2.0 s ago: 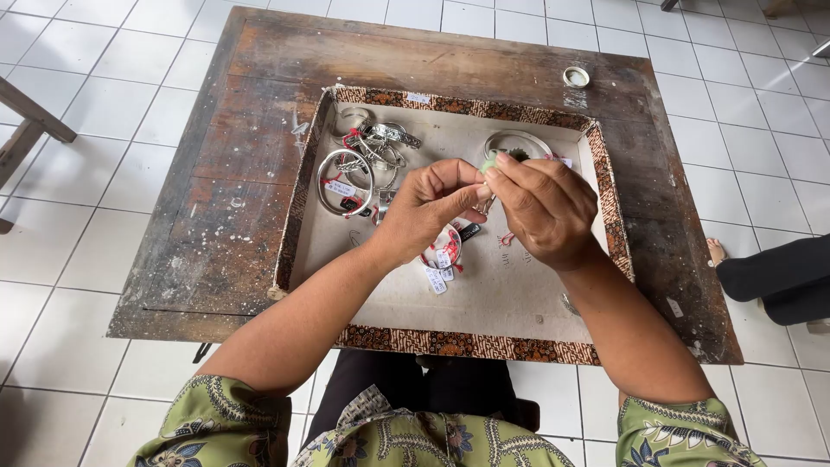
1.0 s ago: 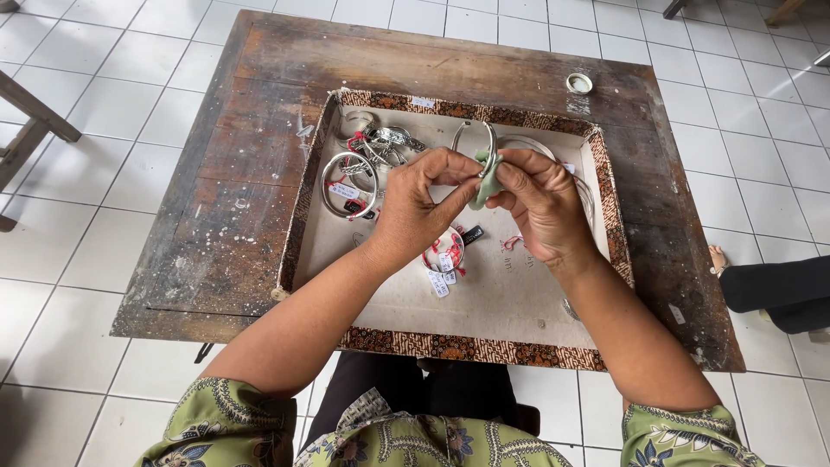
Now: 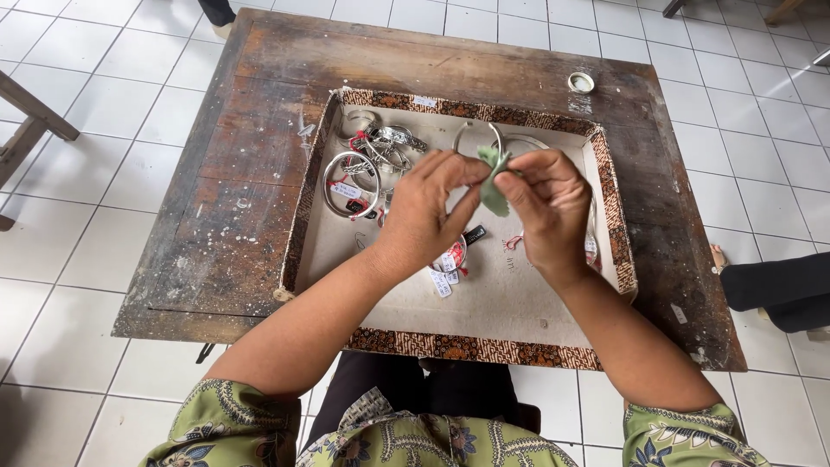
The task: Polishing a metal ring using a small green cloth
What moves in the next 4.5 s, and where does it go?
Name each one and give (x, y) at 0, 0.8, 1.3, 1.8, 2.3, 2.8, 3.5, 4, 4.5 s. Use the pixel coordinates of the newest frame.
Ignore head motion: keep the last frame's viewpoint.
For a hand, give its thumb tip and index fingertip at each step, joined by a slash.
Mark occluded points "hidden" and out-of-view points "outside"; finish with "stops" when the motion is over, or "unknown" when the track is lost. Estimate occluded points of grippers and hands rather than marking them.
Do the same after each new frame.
small green cloth: (494, 184) (506, 184) (554, 149) (573, 145) (592, 140) (610, 135) (558, 163) (507, 166) (489, 175)
thin silver open bangle: (479, 152) (484, 151) (488, 145) (453, 193) (431, 194) (431, 196) stops
large patterned silver bangle: (521, 153) (521, 153) (521, 153) (521, 153) (536, 157) (556, 105) (512, 171) (483, 132) (483, 129)
left hand: (486, 182)/(487, 175) (451, 144)/(464, 125) (487, 183)/(495, 167) (452, 217)/(454, 213) (428, 211)/(428, 218) (462, 197)/(459, 156) (483, 184)/(492, 173) (488, 175)/(488, 154) (477, 169)/(474, 164)
right hand: (501, 176)/(513, 169) (515, 163)/(504, 157) (549, 132)/(551, 120) (529, 188)/(528, 187) (551, 177)/(550, 174) (585, 120)/(584, 115) (529, 146)/(521, 141) (503, 179)/(513, 145) (491, 188)/(504, 175)

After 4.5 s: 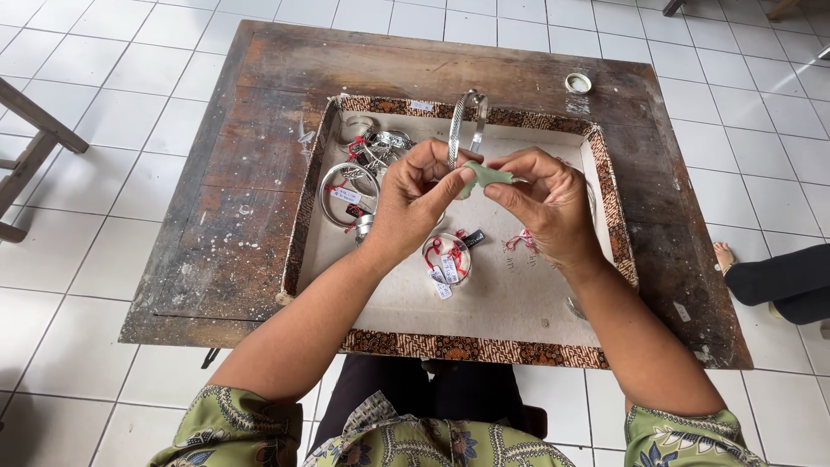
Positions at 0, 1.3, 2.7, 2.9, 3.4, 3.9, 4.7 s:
small green cloth: (485, 176) (520, 164) (492, 181) (514, 180) (547, 152) (499, 161) (520, 163)
large patterned silver bangle: (468, 131) (468, 140) (480, 144) (486, 148) (507, 143) (546, 166) (535, 183)
left hand: (473, 171)/(470, 166) (471, 169)/(475, 162) (481, 199)/(493, 137) (496, 206)/(513, 153) (471, 170)/(480, 156) (507, 215)/(512, 214) (512, 220)/(512, 226)
right hand: (487, 189)/(500, 176) (543, 150)/(541, 145) (511, 167)/(500, 163) (537, 157)/(522, 160) (559, 142)/(550, 130) (514, 155)/(510, 153) (529, 144)/(533, 145)

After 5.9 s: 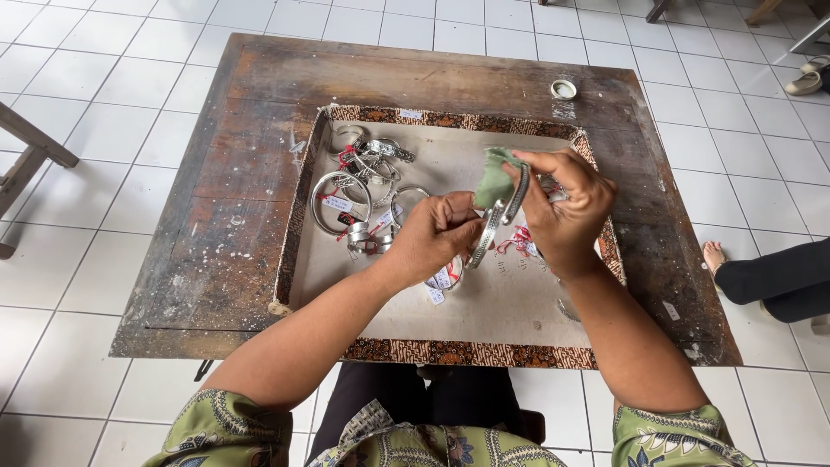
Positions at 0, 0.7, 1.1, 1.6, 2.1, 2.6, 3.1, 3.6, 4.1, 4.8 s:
small green cloth: (494, 179) (487, 174) (465, 182) (491, 190) (494, 182) (482, 186) (482, 182) (486, 176) (460, 172) (467, 192)
large patterned silver bangle: (501, 214) (490, 210) (467, 224) (485, 202) (487, 204) (483, 197) (492, 200) (475, 210) (468, 206) (475, 211)
left hand: (486, 229)/(494, 221) (477, 229)/(489, 223) (477, 212)/(484, 204) (491, 234)/(488, 233) (492, 230)/(495, 228) (483, 224)/(481, 227) (482, 219)/(478, 221) (486, 224)/(485, 224) (475, 203)/(475, 202) (475, 201)/(476, 201)
right hand: (516, 160)/(515, 155) (492, 162)/(499, 158) (479, 179)/(483, 185) (502, 160)/(507, 163) (506, 158)/(511, 162) (501, 169)/(499, 160) (507, 161)/(503, 156) (505, 165)/(496, 153) (470, 177)/(467, 177) (477, 173)/(477, 167)

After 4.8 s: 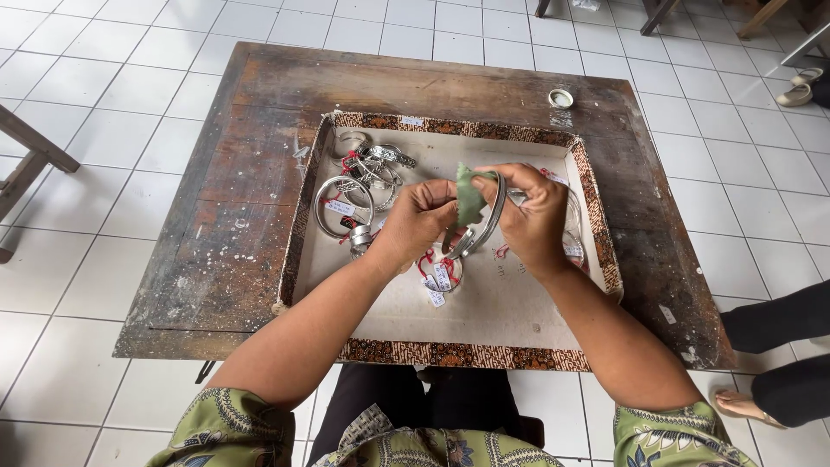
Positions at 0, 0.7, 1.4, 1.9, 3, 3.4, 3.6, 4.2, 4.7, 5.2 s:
small green cloth: (468, 196) (481, 187) (480, 190) (473, 184) (516, 161) (506, 163) (491, 172) (478, 183) (492, 174) (498, 177)
large patterned silver bangle: (476, 215) (489, 216) (489, 221) (482, 217) (509, 210) (504, 207) (496, 212) (497, 226) (492, 215) (487, 210)
left hand: (476, 205)/(477, 205) (471, 204)/(476, 177) (486, 219)/(490, 219) (465, 219)/(468, 231) (481, 205)/(490, 200) (478, 199)/(484, 202) (475, 195)/(479, 199) (471, 198)/(466, 202) (491, 240)/(480, 158) (492, 228)/(489, 167)
right hand: (478, 178)/(478, 172) (488, 171)/(492, 165) (502, 175)/(499, 166) (467, 184)/(474, 184) (514, 159)/(524, 159) (502, 162)/(513, 165) (490, 171)/(497, 174) (475, 188)/(481, 186) (496, 174)/(504, 175) (510, 176)/(504, 173)

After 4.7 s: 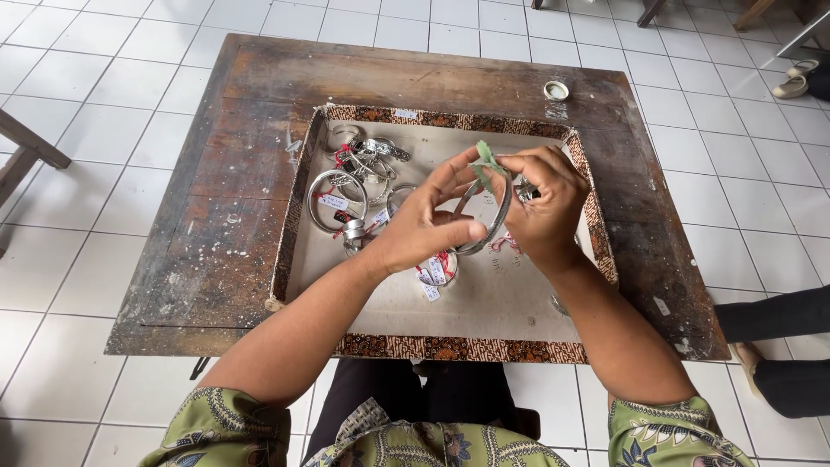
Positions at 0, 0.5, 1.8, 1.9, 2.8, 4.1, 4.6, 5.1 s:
small green cloth: (484, 166) (490, 168) (495, 152) (503, 147) (468, 172) (498, 175) (500, 166) (491, 140)
large patterned silver bangle: (484, 208) (479, 202) (480, 180) (491, 181) (469, 148) (466, 152) (480, 196) (477, 176)
left hand: (483, 233)/(472, 149) (485, 221)/(481, 159) (474, 185)/(475, 168) (477, 192)/(477, 189) (461, 183)/(463, 188) (426, 150)/(411, 99) (478, 195)/(482, 197) (478, 190)/(481, 188)
right hand: (487, 166)/(496, 167) (501, 168)/(495, 164) (516, 155)/(502, 145) (523, 148)/(508, 141) (465, 172)/(466, 184) (501, 178)/(486, 182) (510, 158)/(494, 149) (508, 154)/(494, 140)

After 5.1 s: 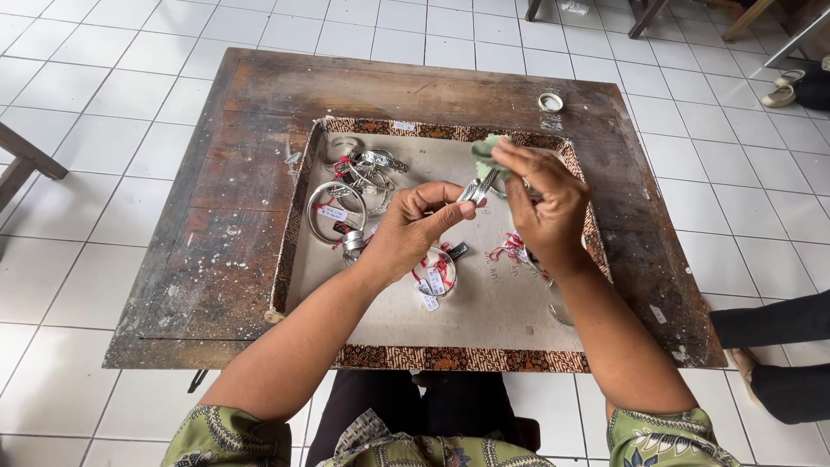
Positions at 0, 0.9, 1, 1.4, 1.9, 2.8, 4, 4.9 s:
small green cloth: (489, 156) (491, 158) (491, 160) (474, 175) (484, 161) (478, 194) (475, 197) (465, 203)
large patterned silver bangle: (476, 191) (488, 192) (489, 192) (466, 207) (465, 187) (462, 236) (469, 225) (455, 229)
left hand: (477, 204)/(480, 201) (482, 217)/(477, 224) (486, 221)/(480, 228) (474, 205)/(471, 216) (461, 191)/(463, 203) (459, 202)/(463, 217) (489, 254)/(487, 239) (484, 229)/(469, 232)
right hand: (505, 169)/(492, 156) (500, 157)/(499, 160) (523, 165)/(499, 155) (474, 194)/(471, 192) (504, 167)/(496, 163) (482, 206)/(478, 201) (489, 186)/(483, 174) (472, 189)/(476, 190)

